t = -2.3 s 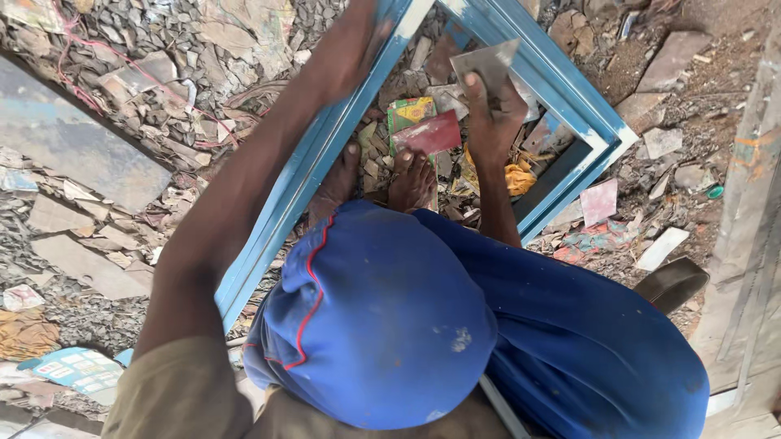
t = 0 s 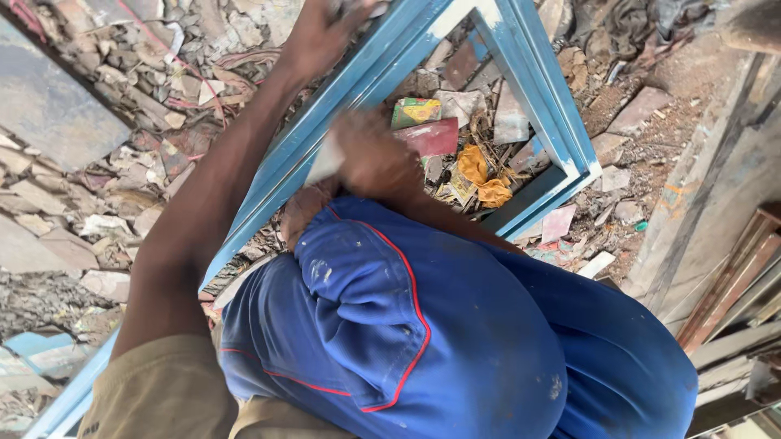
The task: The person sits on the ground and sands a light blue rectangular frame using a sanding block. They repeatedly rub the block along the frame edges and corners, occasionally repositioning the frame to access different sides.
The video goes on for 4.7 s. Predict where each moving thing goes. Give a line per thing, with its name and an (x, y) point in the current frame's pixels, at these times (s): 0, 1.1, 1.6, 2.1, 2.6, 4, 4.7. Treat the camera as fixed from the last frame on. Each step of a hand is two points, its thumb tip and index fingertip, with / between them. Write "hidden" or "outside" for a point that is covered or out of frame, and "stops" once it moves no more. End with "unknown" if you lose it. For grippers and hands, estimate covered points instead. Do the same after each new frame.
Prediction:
grey metal scraper plate: (330, 156) (346, 125) (437, 8) (348, 130) hidden hidden (412, 31)
left hand: outside (382, 27)/outside (374, 27)/outside (368, 26)/outside (372, 27)/(377, 18) (378, 19)/(361, 0) (375, 28)/(372, 1)
right hand: (361, 135)/(351, 101) (374, 110)/(374, 85) (444, 26)/outside (377, 98)/(376, 76) (440, 39)/(443, 14) (407, 37)/(403, 27) (445, 38)/(448, 28)

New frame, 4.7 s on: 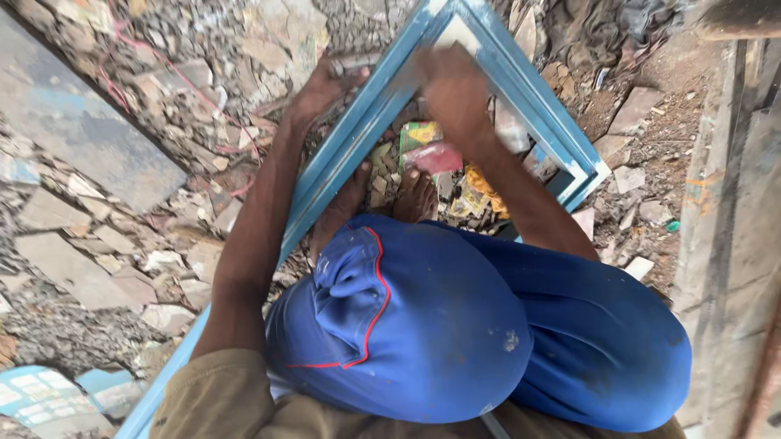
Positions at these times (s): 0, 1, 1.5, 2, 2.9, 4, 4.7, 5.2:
light blue rectangular frame: (348, 140) (354, 121) (357, 110) (353, 142) (346, 152) (338, 152) (340, 153) (332, 159)
red sandpaper pad: (433, 157) (482, 147) (539, 138) (555, 96) (503, 6) (493, 0) outside outside
grey metal scraper plate: (409, 71) (467, 155) (496, 198) hidden hidden hidden hidden hidden
right hand: (439, 71)/(441, 63) (472, 162)/(478, 150) (525, 161)/(525, 133) (481, 118)/(528, 71) (404, 61)/outside (394, 82)/(448, 4) (396, 74)/(443, 4) (387, 45)/outside

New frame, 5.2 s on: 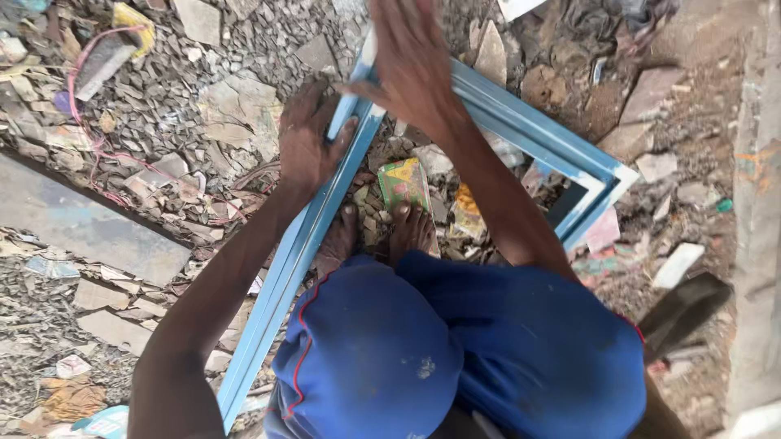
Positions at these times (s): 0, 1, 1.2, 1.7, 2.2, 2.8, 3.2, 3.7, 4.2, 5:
light blue rectangular frame: (320, 207) (319, 206) (324, 199) (315, 220) (312, 223) (310, 226) (316, 209) (316, 218) stops
red sandpaper pad: (420, 39) (427, 26) (445, 61) (398, 78) (354, 94) (356, 106) (368, 66) (361, 95) (372, 99) (357, 116)
left hand: (353, 123)/(340, 91) (351, 118)/(340, 90) (339, 111)/(337, 87) (330, 135)/(290, 74) (323, 141)/(285, 77) (324, 135)/(298, 75) (324, 134)/(296, 74) (323, 130)/(300, 74) (344, 113)/(338, 97) (330, 106)/(331, 81)
right hand: (345, 93)/outside (369, 106)/(404, 26) (373, 106)/(407, 31) (343, 96)/(354, 44) (337, 97)/(349, 47) (342, 123)/(355, 63) (337, 103)/(367, 32) (356, 127)/(359, 73) (396, 138)/(361, 110) (353, 160)/(353, 98)

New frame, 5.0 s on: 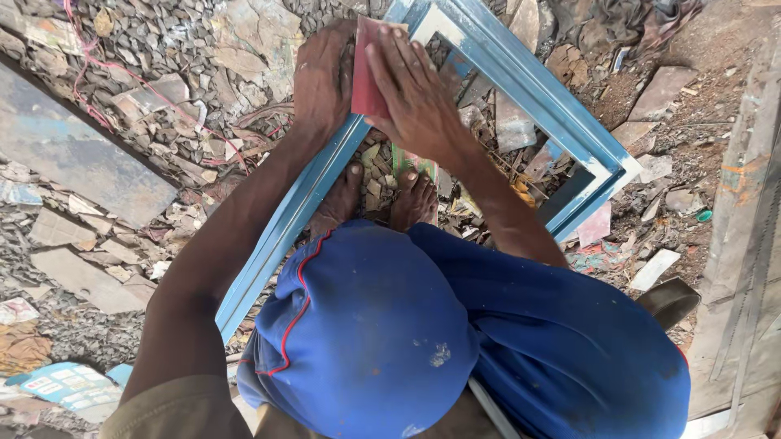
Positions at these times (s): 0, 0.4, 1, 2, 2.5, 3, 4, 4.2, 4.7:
light blue rectangular frame: (320, 177) (325, 166) (329, 161) (321, 168) (322, 173) (331, 158) (322, 170) (329, 149) (327, 157)
red sandpaper pad: (376, 68) (362, 73) (392, 23) (372, 69) (380, 43) (394, 30) (372, 101) (396, 38) (382, 87)
left hand: (348, 54)/(353, 26) (345, 41)/(345, 17) (326, 56)/(317, 22) (331, 57)/(312, 23) (330, 52)/(323, 23) (330, 49)/(335, 27) (313, 51)/(310, 21) (311, 47)/(313, 18) (316, 58)/(311, 23)
right hand: (363, 119)/(375, 46) (354, 97)/(358, 47) (379, 51)/outside (368, 70)/(387, 12) (373, 56)/(413, 5) (375, 45)/(406, 4) (365, 74)/(403, 28) (377, 69)/(407, 30) (372, 99)/(392, 54)

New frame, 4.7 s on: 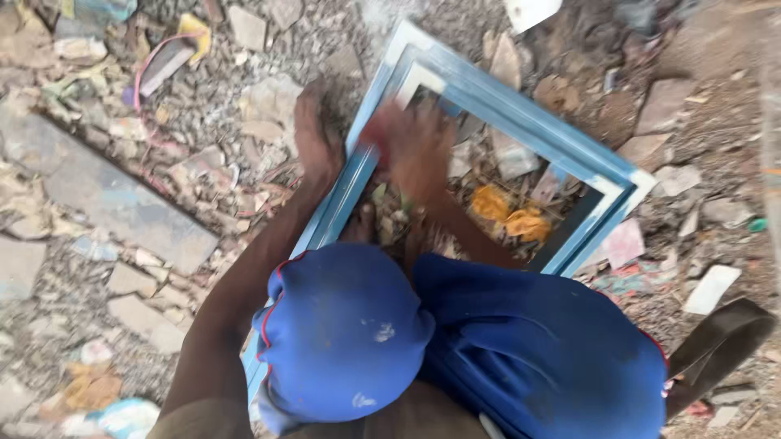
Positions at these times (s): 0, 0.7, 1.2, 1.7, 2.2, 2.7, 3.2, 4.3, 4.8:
light blue rectangular frame: (342, 198) (339, 197) (345, 191) (338, 211) (346, 194) (346, 187) (341, 203) (337, 198) (354, 181)
red sandpaper pad: (384, 132) (389, 102) (381, 124) (369, 156) (383, 117) (389, 123) (371, 145) (391, 106) (431, 118)
left hand: (326, 115)/(320, 89) (325, 113)/(323, 87) (320, 103)/(327, 92) (333, 110)/(339, 100) (337, 109)/(335, 90) (328, 104)/(327, 85) (329, 106)/(331, 88) (334, 112)/(337, 95) (355, 115)/(346, 90)
right hand: (377, 143)/(390, 103) (383, 139)/(405, 95) (378, 129)/(399, 90) (386, 120)/(410, 80) (392, 141)/(407, 99) (392, 152)/(393, 101) (380, 137)/(399, 92) (400, 140)/(401, 99) (443, 131)/(427, 85)

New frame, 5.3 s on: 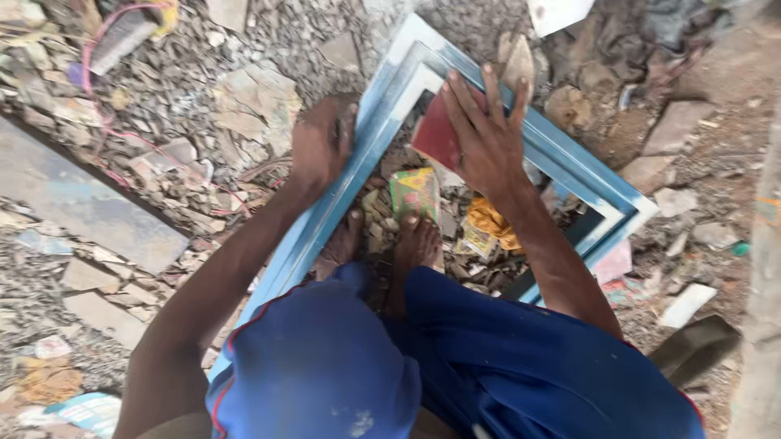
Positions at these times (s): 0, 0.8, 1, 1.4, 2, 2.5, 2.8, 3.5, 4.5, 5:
light blue rectangular frame: (336, 195) (333, 210) (342, 198) (342, 198) (336, 201) (337, 201) (339, 202) (338, 196) (327, 199) (334, 167)
red sandpaper pad: (445, 128) (432, 118) (470, 143) (469, 133) (463, 118) (473, 129) (460, 129) (467, 137) (521, 262) (542, 310)
grey metal scraper plate: hidden hidden hidden hidden hidden hidden hidden hidden (507, 164) (544, 293)
left hand: (349, 114)/(351, 101) (365, 116)/(358, 81) (362, 118)/(359, 84) (360, 114)/(352, 83) (357, 119)/(360, 86) (359, 117)/(365, 88) (360, 114)/(364, 88) (356, 119)/(360, 93) (383, 139)/(379, 82) (444, 128)/(475, 59)
right hand: (429, 126)/(434, 73) (454, 140)/(446, 88) (463, 139)/(455, 92) (469, 135)/(456, 97) (473, 148)/(452, 98) (445, 145)/(451, 91) (466, 125)/(449, 87) (476, 120)/(440, 97) (511, 181)/(513, 149) (383, 223)/(391, 216)

